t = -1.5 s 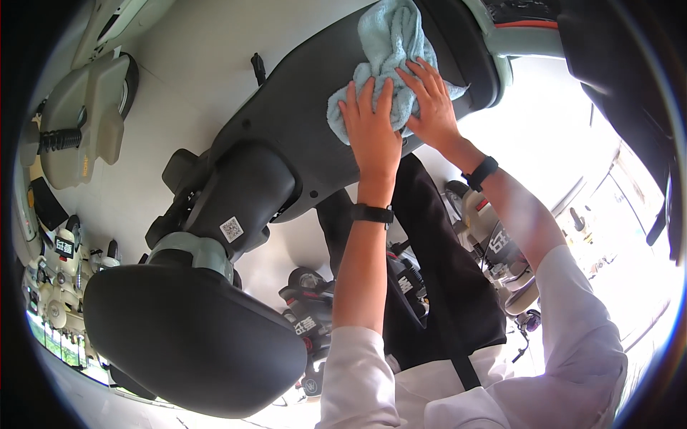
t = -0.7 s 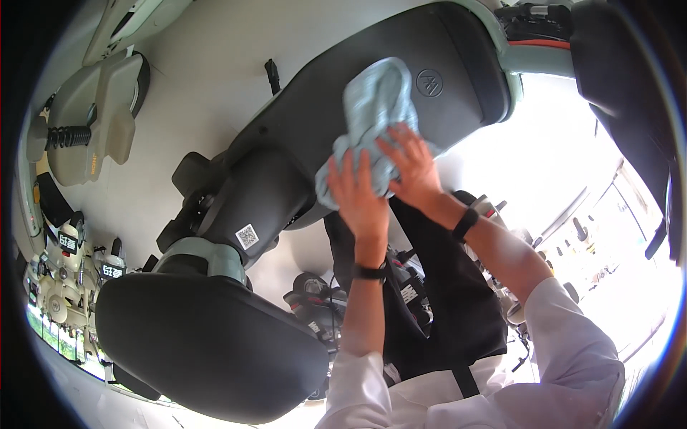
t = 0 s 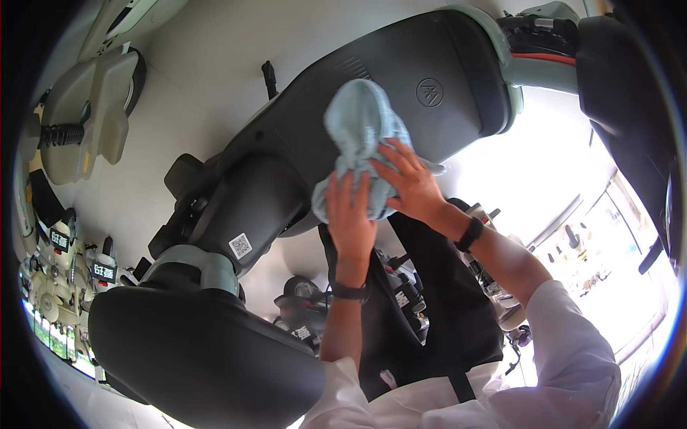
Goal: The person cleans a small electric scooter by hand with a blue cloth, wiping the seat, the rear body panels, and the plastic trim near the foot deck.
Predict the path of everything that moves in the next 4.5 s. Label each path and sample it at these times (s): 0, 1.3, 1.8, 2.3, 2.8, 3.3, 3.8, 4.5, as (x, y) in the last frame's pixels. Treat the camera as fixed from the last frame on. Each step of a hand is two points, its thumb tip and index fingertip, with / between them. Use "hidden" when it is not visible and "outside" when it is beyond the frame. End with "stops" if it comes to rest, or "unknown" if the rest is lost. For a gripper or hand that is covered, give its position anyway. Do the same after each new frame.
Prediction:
light blue cleaning cloth: (362, 148) (405, 94) (421, 88) (318, 92) (314, 148) (402, 134) (351, 394) (206, 359)
left hand: (366, 206)/(366, 173) (404, 146)/(404, 114) (418, 126)/(427, 104) (343, 132)/(327, 100) (341, 201)/(332, 176) (397, 173)/(403, 147) (359, 396)/(362, 419) (245, 366)/(217, 379)
right hand: (388, 197)/(373, 161) (427, 136)/(407, 99) (432, 134)/(431, 98) (348, 131)/(326, 93) (354, 185)/(325, 161) (418, 168)/(417, 141) (383, 379)/(389, 374) (274, 358)/(219, 359)

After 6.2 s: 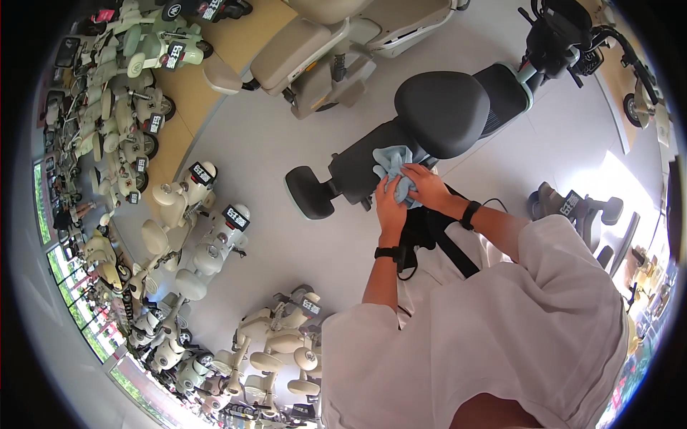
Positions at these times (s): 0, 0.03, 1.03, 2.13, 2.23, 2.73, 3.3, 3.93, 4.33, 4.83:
light blue cleaning cloth: (395, 171) (394, 171) (372, 158) (321, 199) (312, 197) (334, 204) (341, 211) (312, 226) (242, 205) (219, 140)
left hand: (401, 197)/(402, 174) (398, 196)/(399, 174) (379, 172)/(371, 154) (321, 229)/(307, 211) (315, 222)/(297, 203) (332, 220)/(328, 197) (334, 221)/(337, 208) (304, 229)/(306, 215) (235, 211)/(233, 194) (211, 150)/(211, 124)
right hand: (410, 191)/(403, 168) (408, 191)/(401, 168) (384, 167)/(375, 150) (338, 222)/(338, 197) (320, 210)/(329, 187) (329, 199)/(338, 185) (337, 202)/(345, 197) (315, 219)/(318, 206) (243, 198)/(250, 191) (222, 138)/(231, 134)

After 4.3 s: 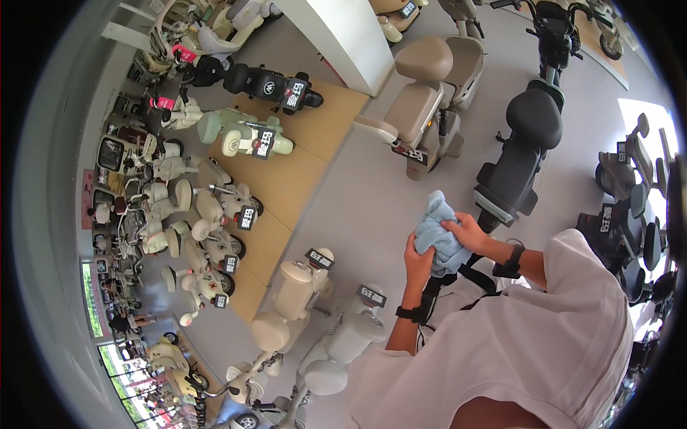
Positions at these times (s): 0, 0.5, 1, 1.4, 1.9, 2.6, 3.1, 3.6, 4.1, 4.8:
light blue cleaning cloth: (440, 234) (400, 177) (371, 140) (377, 143) (379, 143) (386, 141) (360, 143) (365, 146) (364, 146) (376, 143)
left hand: (432, 242)/(424, 228) (392, 189)/(384, 166) (356, 132)/(353, 119) (375, 129)/(379, 129) (390, 138)/(408, 135) (394, 132)/(397, 139) (369, 140)/(371, 146) (374, 143)/(377, 150) (376, 142)/(380, 149) (379, 135)/(383, 144)
right hand: (445, 221)/(442, 220) (410, 170)/(409, 171) (370, 140)/(391, 141) (386, 143)/(390, 146) (380, 148)/(381, 150) (393, 145)/(395, 153) (372, 153)/(373, 154) (376, 157)/(376, 157) (378, 159)/(377, 160) (382, 150)/(382, 154)

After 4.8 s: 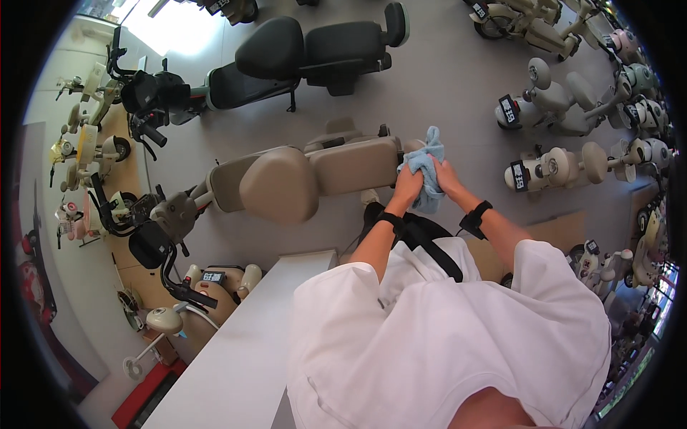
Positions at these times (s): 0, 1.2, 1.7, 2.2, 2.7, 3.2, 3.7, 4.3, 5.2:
light blue cleaning cloth: (425, 168) (343, 169) (395, 168) (383, 160) (387, 158) (383, 159) (384, 166) (370, 178) (372, 178)
left hand: (423, 163)/(422, 161) (343, 181)/(331, 167) (393, 176)/(385, 161) (390, 168)/(376, 159) (391, 167)/(377, 157) (387, 167)/(374, 160) (384, 176)/(374, 163) (365, 190)/(363, 171) (365, 188)/(362, 171)
right hand: (429, 155)/(426, 160) (350, 186)/(351, 169) (401, 184)/(405, 168) (393, 171)/(394, 153) (398, 171)/(399, 154) (399, 171)/(396, 154) (395, 181)/(395, 164) (374, 197)/(380, 184) (372, 197)/(378, 185)

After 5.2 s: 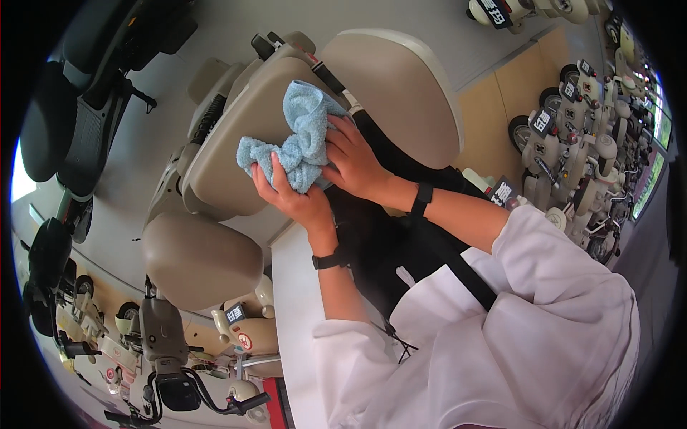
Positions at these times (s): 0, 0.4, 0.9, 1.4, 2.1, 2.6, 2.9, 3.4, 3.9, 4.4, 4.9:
light blue cleaning cloth: (298, 143) (301, 137) (308, 131) (308, 120) (301, 122) (301, 129) (298, 128) (301, 128) (301, 127) (309, 123) (310, 120)
left hand: (299, 165)/(274, 151) (304, 157)/(279, 147) (307, 150)/(284, 139) (315, 140)/(285, 135) (310, 147)/(283, 135) (305, 153)/(282, 138) (304, 152)/(282, 138) (305, 153)/(281, 138) (310, 151)/(285, 137) (314, 148)/(289, 137) (316, 142)/(289, 134)
right hand: (319, 168)/(315, 145) (327, 161)/(319, 133) (339, 150)/(325, 120) (341, 135)/(319, 108) (332, 136)/(312, 111) (331, 139)/(315, 115) (331, 142)/(315, 119) (334, 144)/(316, 119) (341, 142)/(322, 116) (345, 143)/(326, 116) (347, 140)/(323, 111)

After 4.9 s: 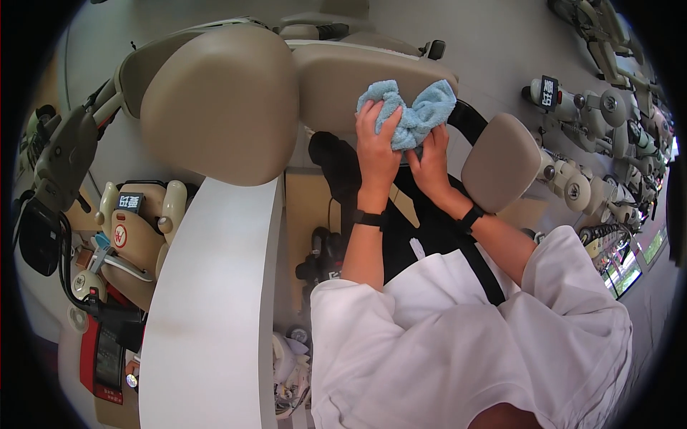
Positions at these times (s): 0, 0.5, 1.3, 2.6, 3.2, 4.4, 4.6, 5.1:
light blue cleaning cloth: (409, 114) (409, 111) (345, 124) (283, 150) (513, 147) (492, 134) (493, 137) (474, 152)
left hand: (399, 128)/(401, 107) (399, 126)/(398, 106) (330, 149)/(335, 114) (274, 160)/(265, 131) (494, 151)/(528, 123) (484, 140)/(498, 107) (487, 139)/(496, 108) (448, 150)/(454, 123)
right hand: (405, 146)/(418, 117) (405, 139)/(418, 111) (357, 158)/(368, 136) (298, 176)/(304, 153) (504, 173)/(525, 159) (483, 158)/(499, 136) (486, 157)/(501, 133) (474, 179)/(500, 159)

